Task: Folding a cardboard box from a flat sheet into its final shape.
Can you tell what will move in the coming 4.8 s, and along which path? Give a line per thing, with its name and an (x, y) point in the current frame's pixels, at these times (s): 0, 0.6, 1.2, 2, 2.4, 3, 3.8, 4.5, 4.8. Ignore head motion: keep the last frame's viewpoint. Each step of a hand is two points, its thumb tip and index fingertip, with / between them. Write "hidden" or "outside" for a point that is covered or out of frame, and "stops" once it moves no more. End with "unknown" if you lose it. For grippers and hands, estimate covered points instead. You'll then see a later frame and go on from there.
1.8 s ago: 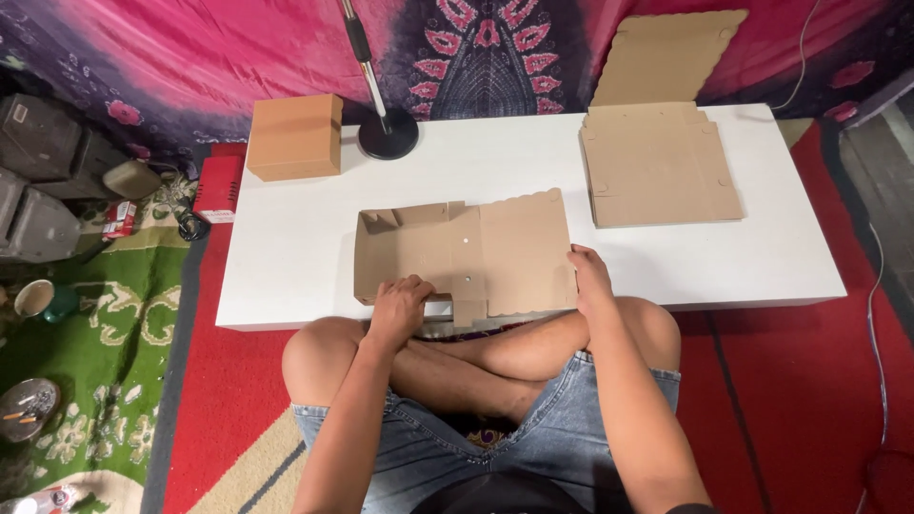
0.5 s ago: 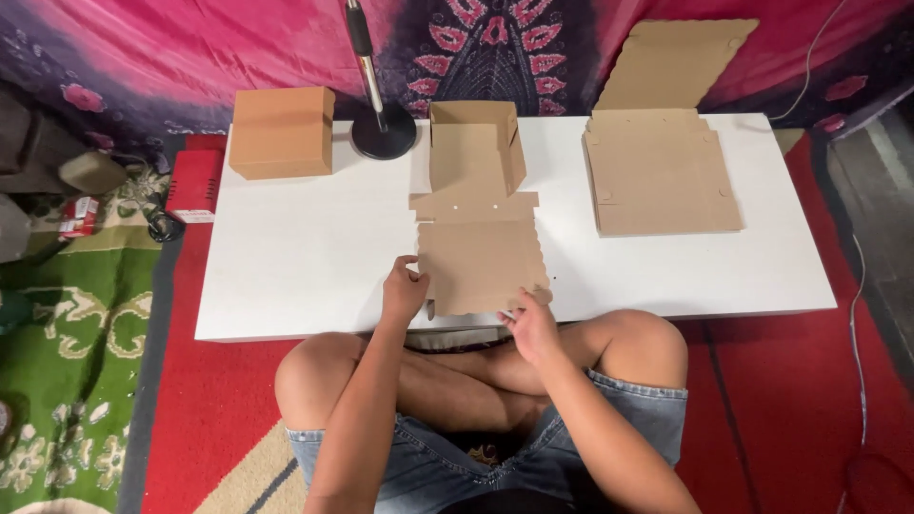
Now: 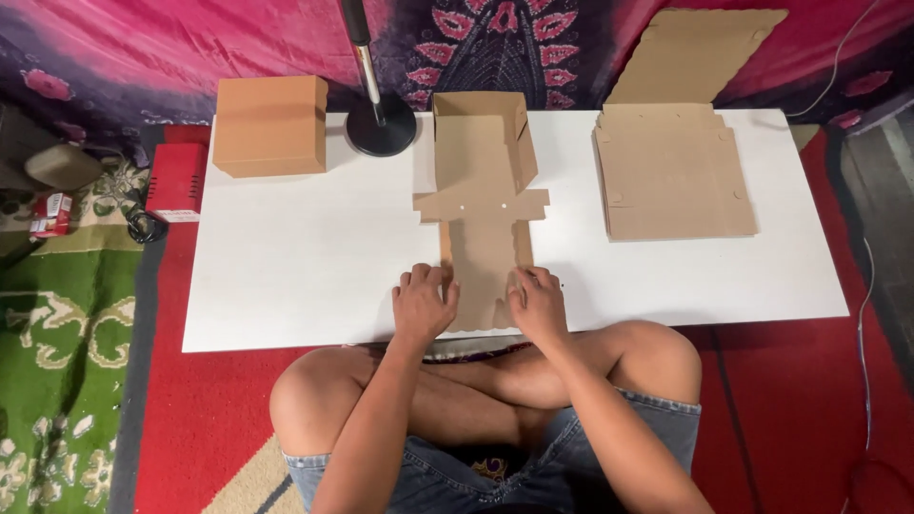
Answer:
partly folded brown cardboard box: (483, 211) (484, 213) (485, 211) (483, 207) (484, 207) (469, 220) stops
left hand: (455, 288)/(446, 279) (450, 288)/(453, 249) (450, 286)/(452, 246) (451, 284)/(452, 245) (451, 282)/(452, 243) (421, 279)/(410, 245) stops
right hand: (512, 289)/(514, 270) (509, 267)/(518, 235) (517, 264)/(517, 232) (531, 318)/(515, 285) (524, 266)/(519, 234) (449, 322)/(453, 282) (450, 333)/(442, 298) (466, 316)/(462, 282) (470, 319)/(465, 282)

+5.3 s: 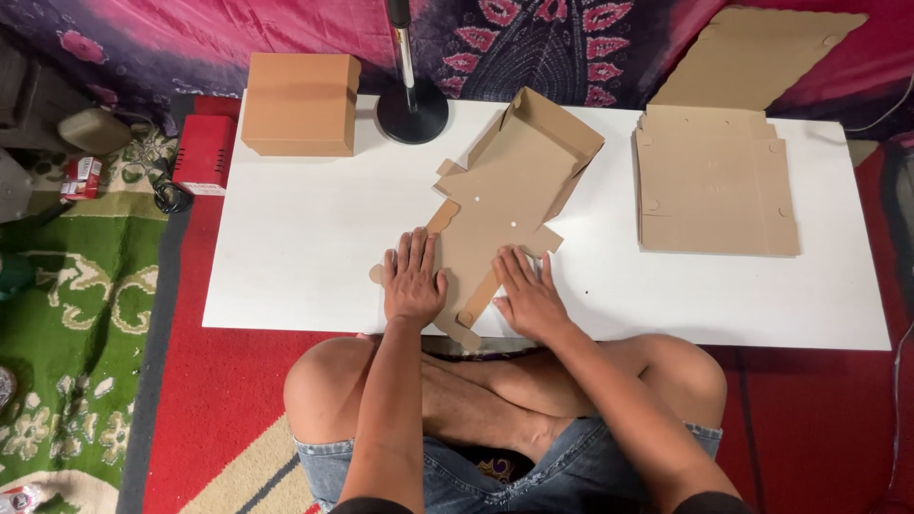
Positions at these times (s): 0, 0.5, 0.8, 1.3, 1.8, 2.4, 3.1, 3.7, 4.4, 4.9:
right hand: (497, 299)/(497, 261) (502, 293)/(506, 254) (467, 356)/(457, 312) (521, 288)/(526, 252) (517, 288)/(520, 251) (474, 357)/(459, 313) (506, 291)/(506, 253) (484, 326)/(478, 284) (474, 347)/(459, 308) (551, 259)/(563, 232)

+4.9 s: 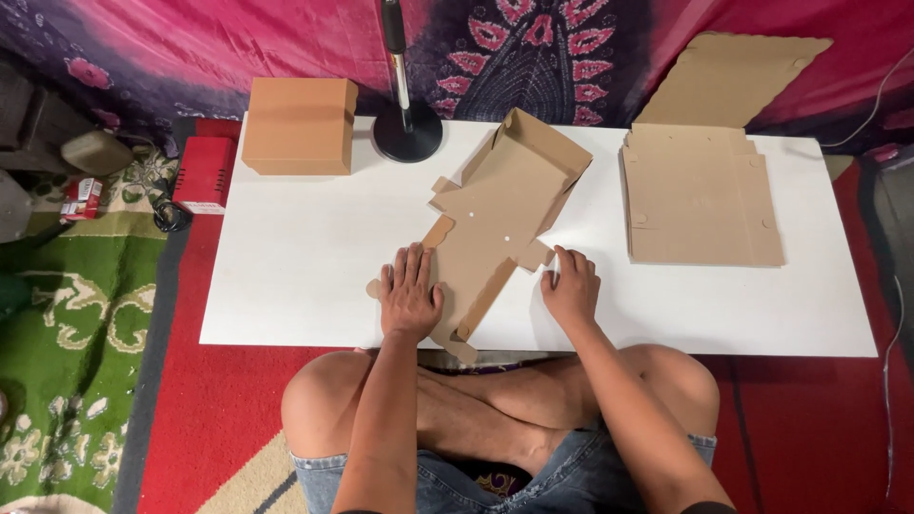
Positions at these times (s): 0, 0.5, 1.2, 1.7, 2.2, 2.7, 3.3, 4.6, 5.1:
left hand: (438, 287)/(427, 250) (438, 285)/(427, 248) (435, 256)/(430, 241) (454, 197)/(438, 193) (464, 208)/(464, 213) (452, 224)/(452, 209) (454, 278)/(440, 247) stops
right hand: (545, 274)/(556, 248) (527, 277)/(534, 259) (547, 248)/(546, 245) (546, 223)/(550, 230) (537, 238)/(551, 227) (532, 260)/(533, 246) (503, 278)/(510, 248) (483, 328)/(483, 287) (489, 335)/(486, 295)

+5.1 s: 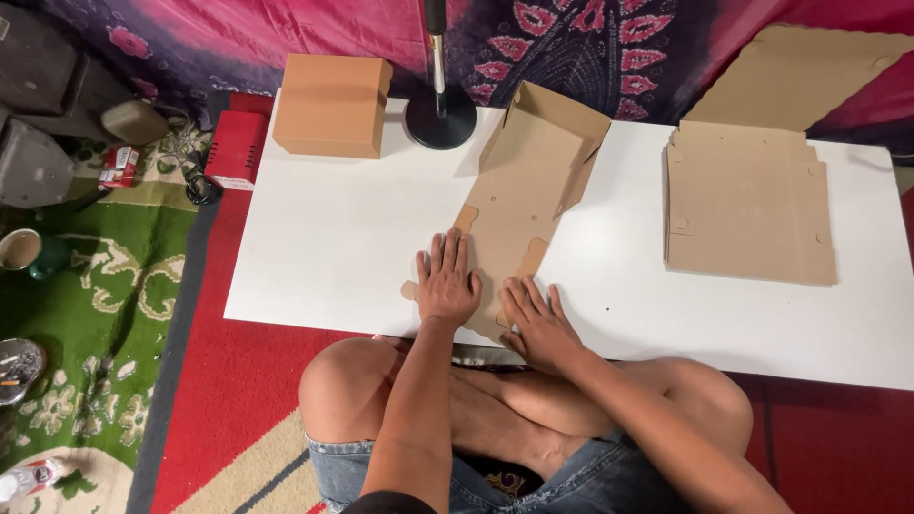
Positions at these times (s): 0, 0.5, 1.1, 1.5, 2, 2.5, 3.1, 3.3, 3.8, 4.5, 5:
right hand: (504, 333)/(504, 291) (511, 308)/(506, 274) (504, 337)/(489, 301) (518, 303)/(514, 266) (524, 280)/(523, 246) (528, 277)/(526, 243) (528, 280)/(526, 246) (509, 320)/(496, 288) (526, 281)/(523, 248) (527, 283)/(525, 250) (534, 271)/(532, 237)

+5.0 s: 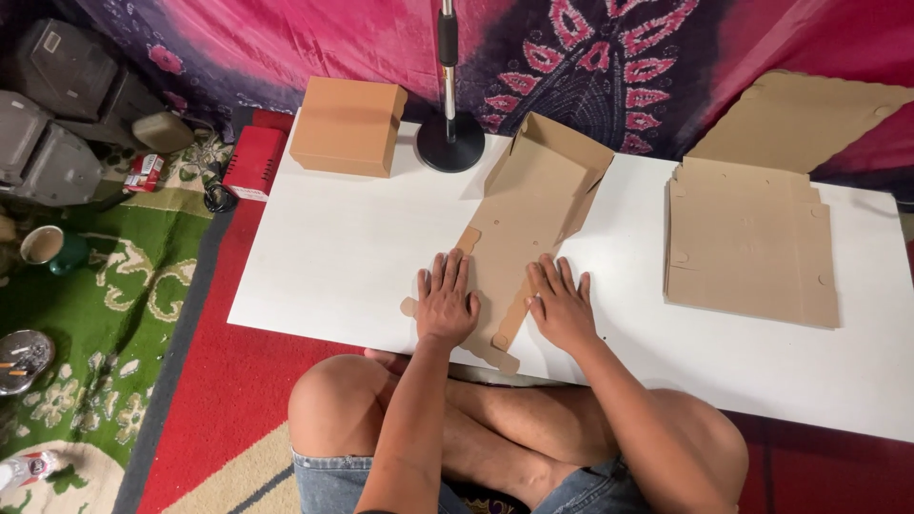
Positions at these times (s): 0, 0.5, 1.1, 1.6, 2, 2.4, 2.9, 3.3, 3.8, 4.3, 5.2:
right hand: (531, 300)/(532, 266) (510, 325)/(503, 291) (504, 332)/(496, 301) (507, 338)/(505, 302) (527, 302)/(530, 268) (508, 336)/(504, 299) (512, 327)/(512, 292) (530, 301)/(535, 265) (516, 315)/(512, 282) (501, 344)/(492, 311) (520, 305)/(516, 273)

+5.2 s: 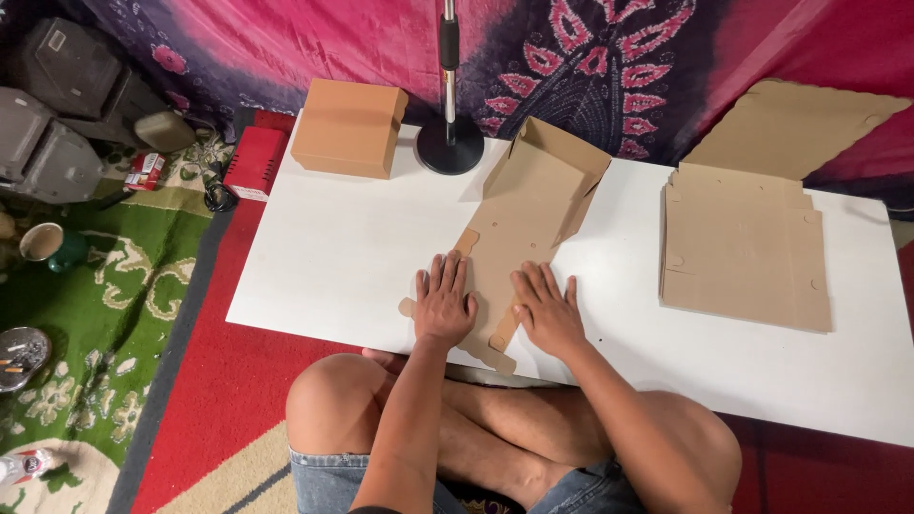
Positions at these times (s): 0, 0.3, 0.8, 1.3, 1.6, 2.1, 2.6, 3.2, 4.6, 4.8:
right hand: (519, 307)/(515, 275) (517, 315)/(517, 283) (530, 296)/(533, 264) (499, 333)/(492, 300) (530, 297)/(535, 266) (515, 311)/(515, 277) (494, 345)/(488, 310) (497, 333)/(496, 295) (526, 305)/(525, 272) (506, 324)/(504, 290)

